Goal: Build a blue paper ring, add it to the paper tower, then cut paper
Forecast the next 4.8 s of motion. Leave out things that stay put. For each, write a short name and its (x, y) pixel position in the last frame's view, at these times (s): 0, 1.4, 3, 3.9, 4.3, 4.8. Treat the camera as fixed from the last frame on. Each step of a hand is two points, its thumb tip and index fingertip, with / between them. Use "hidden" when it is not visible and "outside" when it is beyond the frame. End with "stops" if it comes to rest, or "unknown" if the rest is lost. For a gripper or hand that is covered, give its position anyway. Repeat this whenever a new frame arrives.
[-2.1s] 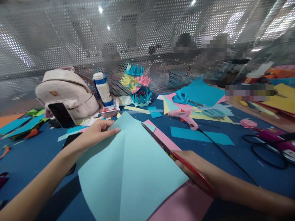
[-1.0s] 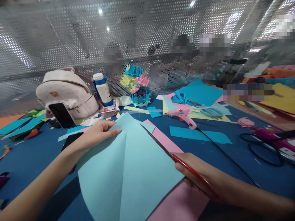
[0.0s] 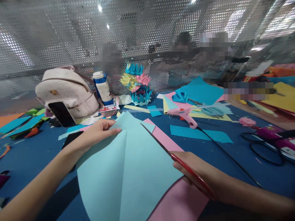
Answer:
light blue paper sheet: (127, 169) (127, 171) (126, 173) stops
left hand: (124, 134)/(121, 135) (127, 136)/(121, 139) (126, 139)/(121, 139) stops
right hand: (165, 162)/(179, 169) (167, 167)/(174, 173) (162, 163)/(171, 174) (164, 162)/(170, 174) (162, 163)/(168, 174) (161, 161)/(167, 173)

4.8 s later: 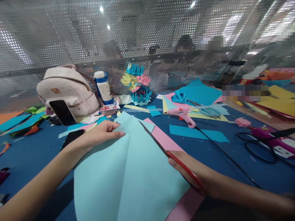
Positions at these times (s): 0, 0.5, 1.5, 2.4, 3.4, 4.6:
light blue paper sheet: (128, 171) (128, 171) (127, 171) (129, 173) (130, 175) (130, 178)
left hand: (128, 138)/(124, 139) (128, 136)/(122, 139) (128, 134)/(122, 139) (128, 139)/(117, 141) (129, 141)/(115, 142) (132, 142)/(117, 145)
right hand: (161, 157)/(167, 170) (160, 160)/(169, 173) (158, 162)/(164, 172) (164, 161)/(167, 172) (161, 163)/(160, 174) (164, 164)/(165, 174)

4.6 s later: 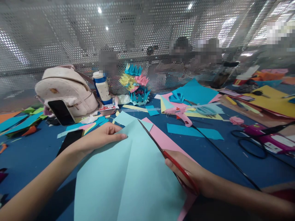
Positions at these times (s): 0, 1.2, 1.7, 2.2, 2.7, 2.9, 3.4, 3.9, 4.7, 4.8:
left hand: (130, 139)/(116, 143) (131, 140)/(115, 141) (132, 138)/(117, 143) (132, 141)/(121, 148) stops
right hand: (161, 159)/(162, 169) (163, 160)/(157, 169) (163, 162)/(154, 166) (161, 159)/(156, 167) (158, 158)/(154, 167) (157, 159)/(158, 170) (159, 159)/(158, 168) (159, 162)/(160, 169) (157, 163)/(157, 171) (156, 162)/(156, 171)

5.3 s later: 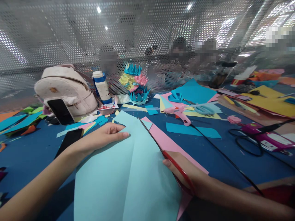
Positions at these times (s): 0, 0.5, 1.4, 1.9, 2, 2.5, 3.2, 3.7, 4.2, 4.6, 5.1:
light blue paper sheet: (129, 173) (128, 174) (125, 175) (125, 175) (125, 176) (125, 176) (125, 176) (127, 175) (120, 170) (126, 176) (126, 176)
red and yellow handled scissors: (165, 153) (161, 157) (161, 157) (161, 157) (161, 157) (160, 158) (159, 157) (161, 152) (174, 145) (178, 147) (210, 141)
left hand: (133, 135)/(127, 143) (136, 131)/(119, 141) (136, 133)/(123, 147) (137, 133)/(121, 147) (137, 134)/(120, 146) (136, 135)/(119, 147) (136, 136)/(120, 148) (135, 134)/(119, 145) (125, 127)/(124, 127) (157, 150)/(154, 150) (148, 136)/(145, 141)
right hand: (154, 158)/(158, 169) (155, 163)/(154, 170) (155, 161)/(152, 168) (153, 161)/(152, 170) (153, 162)/(152, 171) (155, 166)/(151, 169) (155, 163)/(147, 165) (155, 155)/(159, 164) (178, 150)/(178, 147) (180, 147)/(180, 141) (218, 145)/(214, 137)

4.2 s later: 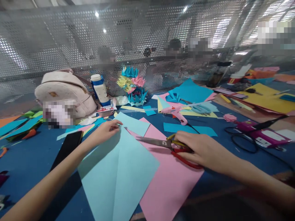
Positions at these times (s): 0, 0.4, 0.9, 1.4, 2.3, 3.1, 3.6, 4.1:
light blue paper sheet: (118, 170) (124, 176) (124, 176) (120, 172) (137, 141) (144, 133) (147, 146) (147, 151)
red and yellow handled scissors: (170, 144) (170, 145) (200, 139) (202, 133) (204, 124) stops
left hand: (122, 128)/(122, 129) (152, 149)/(151, 149) (144, 136)/(141, 141) (121, 142)/(118, 134) (118, 124)/(119, 120) (128, 134)/(127, 132) (129, 135)/(127, 132) (124, 144)/(135, 141)
right hand: (173, 149)/(174, 146) (175, 146)/(175, 140) (211, 143)/(209, 135) unknown

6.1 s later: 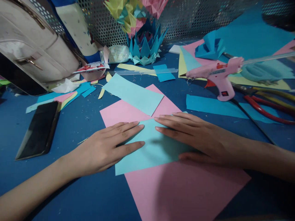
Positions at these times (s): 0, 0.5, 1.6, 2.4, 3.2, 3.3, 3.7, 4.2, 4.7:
light blue paper sheet: (153, 145) (154, 146) (155, 146) (155, 147) (159, 142) (160, 141) (160, 140) (158, 143) (157, 143)
left hand: (124, 149)/(145, 144) (123, 149)/(144, 146) (122, 147)/(147, 148) (123, 148)/(153, 154) (153, 155)/(175, 154) (154, 160)/(176, 154) (152, 159)/(176, 155) (155, 163)/(171, 156) (156, 161)/(171, 155)
right hand: (176, 157)/(156, 132) (176, 151)/(155, 131) (178, 140)/(158, 127) (178, 142)/(157, 128) (180, 143)/(159, 131) (180, 142)/(159, 131) (171, 140)/(156, 126) (149, 137)/(133, 124) (119, 137)/(104, 131)

